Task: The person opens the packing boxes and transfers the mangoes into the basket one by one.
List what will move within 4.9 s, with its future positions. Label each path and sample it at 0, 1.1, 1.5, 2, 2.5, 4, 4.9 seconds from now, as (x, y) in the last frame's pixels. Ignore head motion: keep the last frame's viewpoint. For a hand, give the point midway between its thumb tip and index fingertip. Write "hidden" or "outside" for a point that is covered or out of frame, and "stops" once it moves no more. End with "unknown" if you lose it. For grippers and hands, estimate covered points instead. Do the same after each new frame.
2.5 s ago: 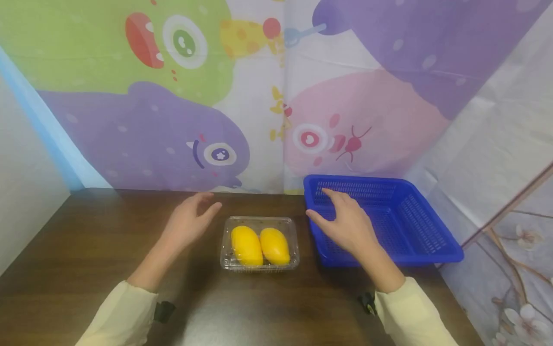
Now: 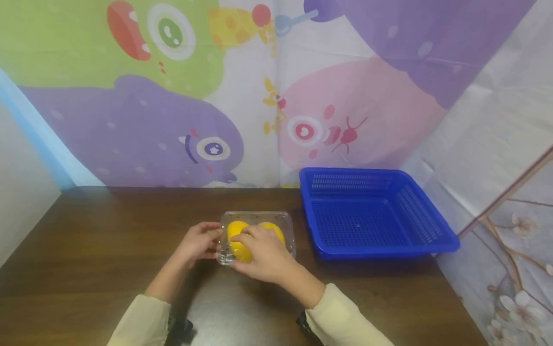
right hand: (232, 248) (229, 251) (233, 253) (232, 254) (232, 254) (274, 243) (275, 243)

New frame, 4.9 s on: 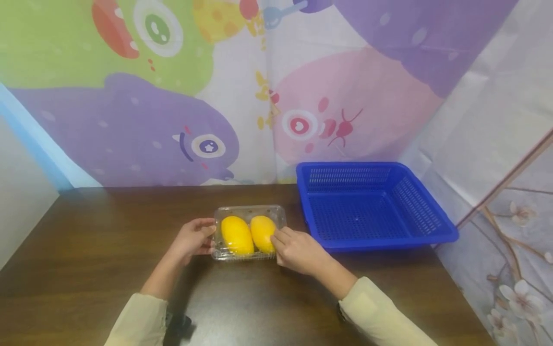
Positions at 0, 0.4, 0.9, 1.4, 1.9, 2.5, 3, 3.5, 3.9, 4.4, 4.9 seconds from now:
left hand: (216, 222) (212, 216) (213, 212) (212, 203) (211, 196) (211, 193) (212, 195) (213, 196) (213, 198) stops
right hand: (272, 239) (271, 233) (276, 215) (276, 200) (276, 187) (277, 184) (277, 184) (276, 187) (274, 191) (273, 194) (273, 197)

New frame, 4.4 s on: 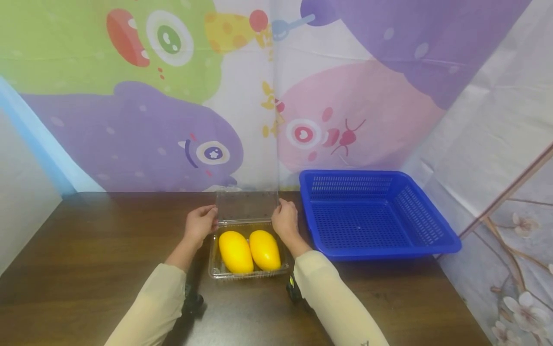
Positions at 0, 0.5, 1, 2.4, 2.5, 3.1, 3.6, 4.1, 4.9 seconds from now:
left hand: (216, 206) (216, 208) (216, 210) (216, 224) (215, 226) (217, 231) stops
right hand: (276, 200) (276, 203) (274, 204) (269, 214) (267, 217) (258, 234) (257, 240) stops

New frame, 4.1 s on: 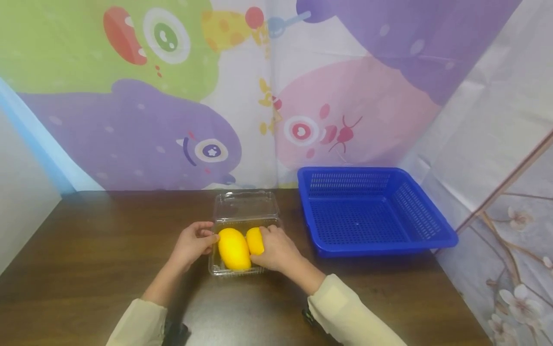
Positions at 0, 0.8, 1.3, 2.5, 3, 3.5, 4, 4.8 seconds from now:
yellow mango: (258, 244) (257, 243) (257, 242) (258, 233) (263, 224) (268, 220) (273, 215) (284, 209)
right hand: (255, 239) (254, 238) (253, 238) (254, 227) (257, 219) (263, 214) (268, 210) (278, 203)

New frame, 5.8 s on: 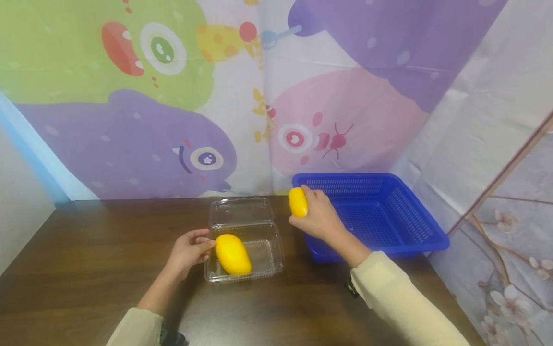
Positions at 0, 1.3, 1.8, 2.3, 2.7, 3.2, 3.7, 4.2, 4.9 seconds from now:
yellow mango: (300, 205) (316, 204) (323, 204) (328, 205) (332, 205) (336, 207) (342, 209) (346, 208) (357, 209)
right hand: (294, 199) (309, 199) (315, 199) (322, 201) (326, 201) (330, 203) (334, 205) (338, 204) (348, 204)

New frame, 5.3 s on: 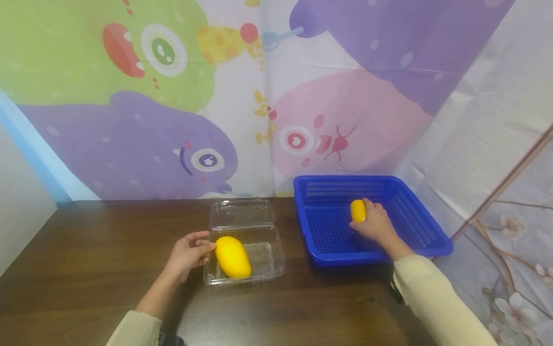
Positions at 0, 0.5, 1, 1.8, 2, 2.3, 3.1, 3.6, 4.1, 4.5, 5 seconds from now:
yellow mango: (360, 213) (361, 217) (362, 215) (365, 214) (366, 214) (367, 215) (368, 220) (368, 220) (370, 221) stops

